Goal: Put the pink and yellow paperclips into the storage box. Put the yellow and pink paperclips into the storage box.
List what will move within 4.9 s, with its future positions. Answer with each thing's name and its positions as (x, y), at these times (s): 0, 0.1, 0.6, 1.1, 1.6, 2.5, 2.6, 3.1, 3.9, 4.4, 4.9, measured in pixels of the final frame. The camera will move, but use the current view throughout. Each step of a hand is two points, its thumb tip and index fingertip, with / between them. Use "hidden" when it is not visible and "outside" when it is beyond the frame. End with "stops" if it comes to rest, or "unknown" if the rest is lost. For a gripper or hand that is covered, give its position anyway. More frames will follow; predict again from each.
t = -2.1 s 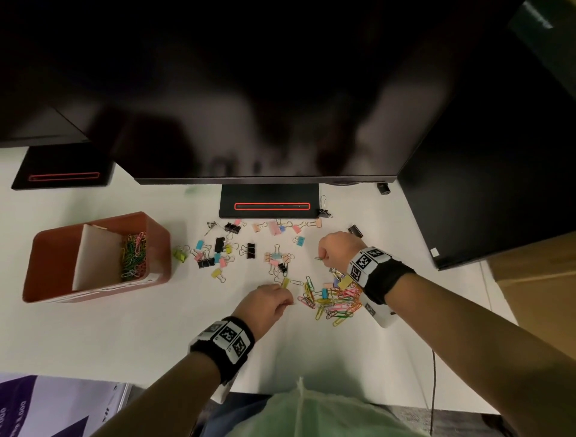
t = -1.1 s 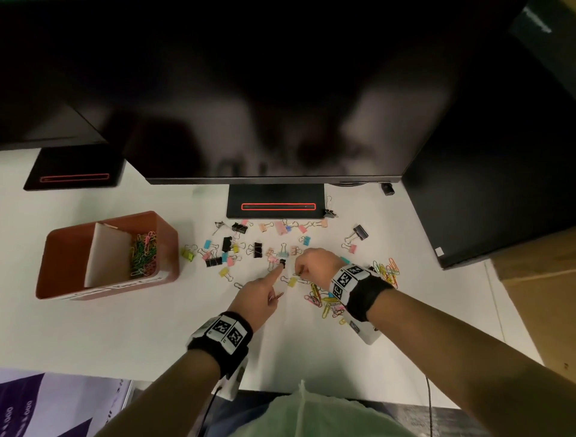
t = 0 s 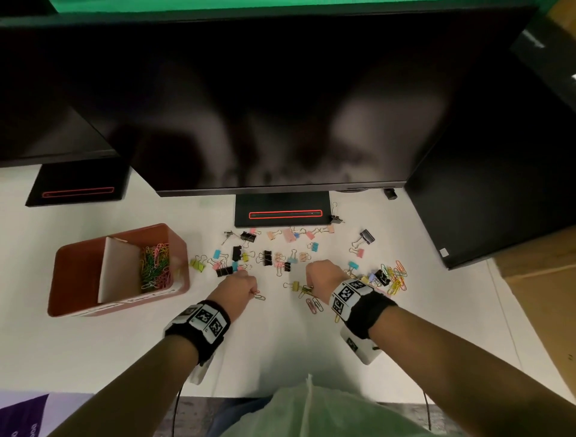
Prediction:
small yellow binder clip: (295, 287) (295, 287) (295, 287) hidden hidden (299, 288) (295, 292) (286, 281) stops
pale pink paperclip: (259, 296) (259, 299) (248, 286) hidden hidden hidden hidden hidden hidden hidden hidden
pink and yellow paperclips: (308, 290) (307, 289) (308, 292) (145, 255) hidden hidden hidden hidden hidden hidden hidden
pink paperclips: hidden hidden hidden hidden hidden (310, 288) (307, 289) (308, 292) (293, 321) (352, 300) (361, 304)
left hand: (251, 290)/(254, 290) (248, 291)/(253, 291) (241, 282)/(244, 282) (140, 264)/(140, 258) (210, 269)/(221, 260) (293, 290)/(294, 286) (289, 287)/(290, 287) (279, 286)/(282, 287) (252, 342)/(251, 342) (310, 319)/(318, 306) (343, 304)/(337, 301)
right hand: (319, 288)/(314, 281) (319, 284)/(313, 280) (308, 286)/(308, 289) (154, 254)/(150, 250) (239, 258)/(231, 250) (319, 290)/(315, 283) (321, 290)/(315, 284) (316, 294)/(314, 289) (298, 319)/(298, 316) (360, 311)/(353, 298) (369, 310)/(362, 303)

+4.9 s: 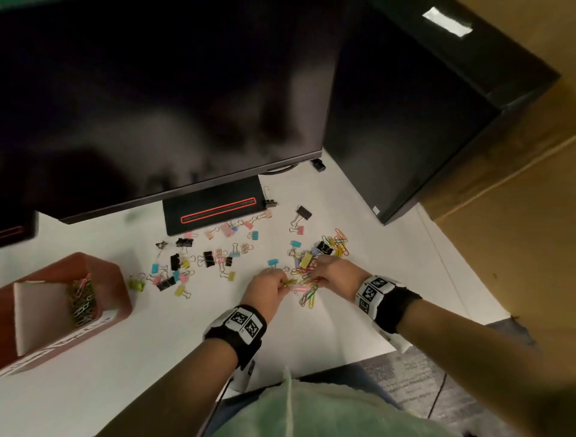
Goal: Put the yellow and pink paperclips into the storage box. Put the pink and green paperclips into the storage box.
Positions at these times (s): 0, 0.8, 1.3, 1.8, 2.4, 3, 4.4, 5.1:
pink paperclips: (309, 279) (252, 265) (37, 291) hidden hidden hidden hidden hidden
yellow paperclips: (290, 283) (199, 276) (39, 299) hidden hidden hidden hidden hidden
left hand: (290, 285)/(285, 283) (203, 281)/(203, 277) (54, 306)/(47, 304) (92, 301)/(94, 283) (155, 257)/(144, 239) (146, 262)/(149, 250) (261, 267)/(266, 252) (269, 279)/(270, 280)
right hand: (317, 283)/(311, 278) (254, 265)/(252, 261) (39, 296)/(37, 289) (150, 255)/(147, 249) (240, 253)/(240, 235) (266, 240)/(251, 221) (292, 269)/(279, 261) (309, 285)/(305, 281)

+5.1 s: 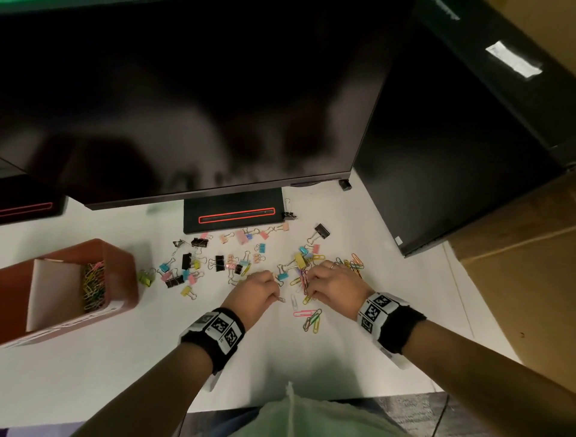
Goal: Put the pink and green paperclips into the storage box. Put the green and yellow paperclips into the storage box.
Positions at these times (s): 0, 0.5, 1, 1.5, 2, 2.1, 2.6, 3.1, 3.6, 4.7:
pink and green paperclips: (281, 299) (282, 298) (280, 298) (283, 281) (284, 285) (282, 286) (228, 269) (67, 278) hidden hidden
pink paperclips: hidden hidden (298, 280) (295, 280) (298, 281) (298, 281) (259, 272) (66, 271) hidden hidden
left hand: (276, 294)/(277, 295) (276, 290)/(275, 291) (274, 296)/(273, 297) (281, 289)/(287, 280) (279, 282)/(278, 282) (276, 282)/(276, 282) (224, 275)/(226, 273) (59, 276)/(66, 271) (204, 281)/(212, 264) (302, 295)/(301, 290)
right hand: (316, 308)/(313, 303) (310, 286)/(299, 281) (305, 280)/(303, 278) (300, 282)/(291, 273) (301, 279)/(298, 276) (302, 278)/(299, 277) (258, 271)/(257, 270) (57, 278)/(63, 261) (246, 278)/(248, 261) (324, 282)/(315, 274)

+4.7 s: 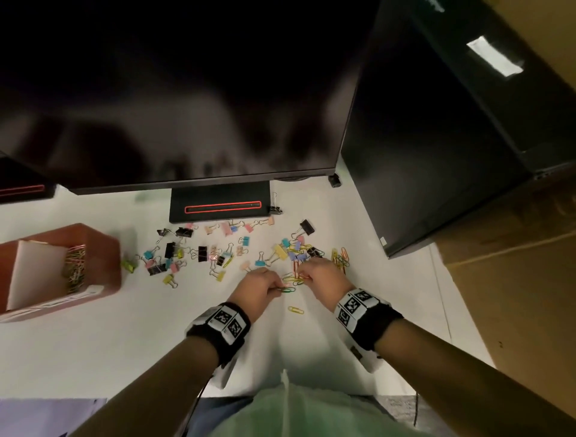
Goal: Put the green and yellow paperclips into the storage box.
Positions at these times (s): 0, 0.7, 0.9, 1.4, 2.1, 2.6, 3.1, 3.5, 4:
green paperclip: (288, 290) (275, 283) (230, 267) (29, 249) hidden hidden hidden hidden hidden
yellow paperclips: (299, 280) (292, 284) (265, 271) (40, 246) hidden hidden hidden hidden hidden
bunch of yellow paperclips: (340, 259) (340, 259) (340, 259) (340, 259) (340, 259) (340, 259) (331, 262) (321, 263) (319, 268)
left hand: (281, 291)/(281, 285) (267, 282)/(269, 279) (227, 271)/(227, 270) (40, 251)/(30, 254) (205, 283)/(212, 273) (257, 280)/(257, 279) (289, 279)/(290, 277) (286, 270)/(288, 269) (272, 275)/(276, 272)
right hand: (305, 279)/(297, 270) (300, 280)/(292, 278) (271, 270)/(266, 270) (46, 248)/(44, 244) (262, 309)/(260, 294) (292, 306)/(288, 299) (332, 272)/(336, 272) (327, 267)/(320, 260) (321, 268)/(319, 265)

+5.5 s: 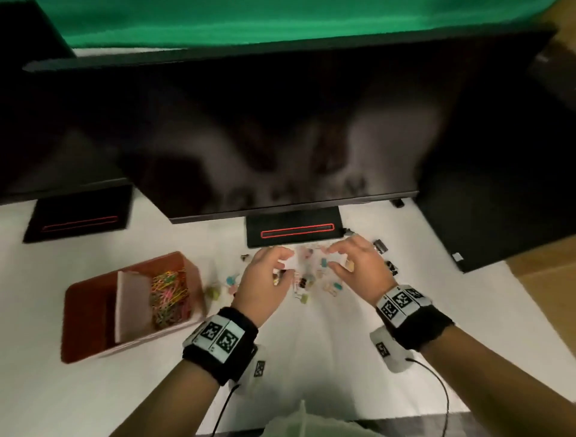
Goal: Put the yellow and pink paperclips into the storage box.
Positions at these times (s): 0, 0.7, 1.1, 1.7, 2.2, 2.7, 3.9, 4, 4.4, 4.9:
yellow and pink paperclips: hidden hidden hidden (376, 266) (392, 273) (408, 296) (397, 290) (397, 289) (394, 294) (392, 289)
black binder clip: (392, 268) (396, 264) (403, 260) (414, 254) stops
left hand: (288, 271)/(294, 256) (376, 278)/(374, 271) (377, 271)/(378, 254) (344, 270)/(349, 266) (354, 278)/(354, 278) (354, 277)/(352, 279) (371, 277)/(379, 270) (360, 259)/(366, 252) (355, 262)/(355, 260) (351, 276)/(351, 277)
right hand: (328, 266)/(326, 253) (397, 271)/(391, 258) (399, 267)/(394, 247) (389, 269)/(382, 264) (404, 276)/(403, 276) (417, 295)/(418, 292) (408, 292)/(407, 287) (408, 291)/(402, 285) (403, 290)/(399, 288) (403, 288)/(399, 286)

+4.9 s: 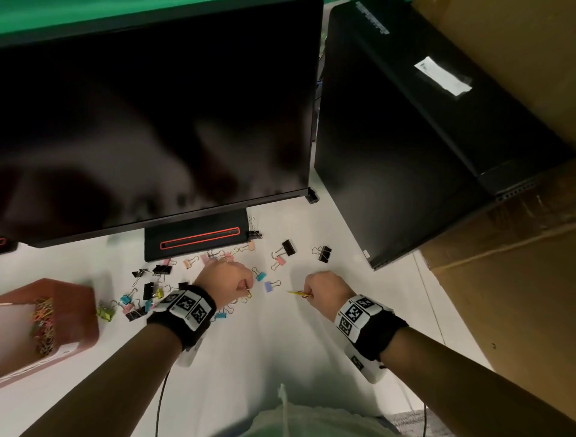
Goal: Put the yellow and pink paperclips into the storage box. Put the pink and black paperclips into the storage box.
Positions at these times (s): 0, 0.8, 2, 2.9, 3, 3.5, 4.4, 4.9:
yellow and pink paperclips: (299, 293) (299, 297) (239, 286) hidden hidden hidden hidden hidden
left hand: (249, 285)/(251, 286) (234, 282)/(235, 279) (101, 293)/(96, 295) (36, 330)/(42, 311) (81, 332)/(88, 313) (152, 334)/(160, 313) (175, 315)/(179, 284) (186, 328)/(194, 299)
right hand: (309, 292)/(308, 289) (311, 296)/(305, 293) (246, 291)/(239, 288) (97, 308)/(98, 302) (166, 303)/(165, 298) (206, 309)/(205, 304) (223, 270)/(225, 271) (193, 302)/(198, 303)

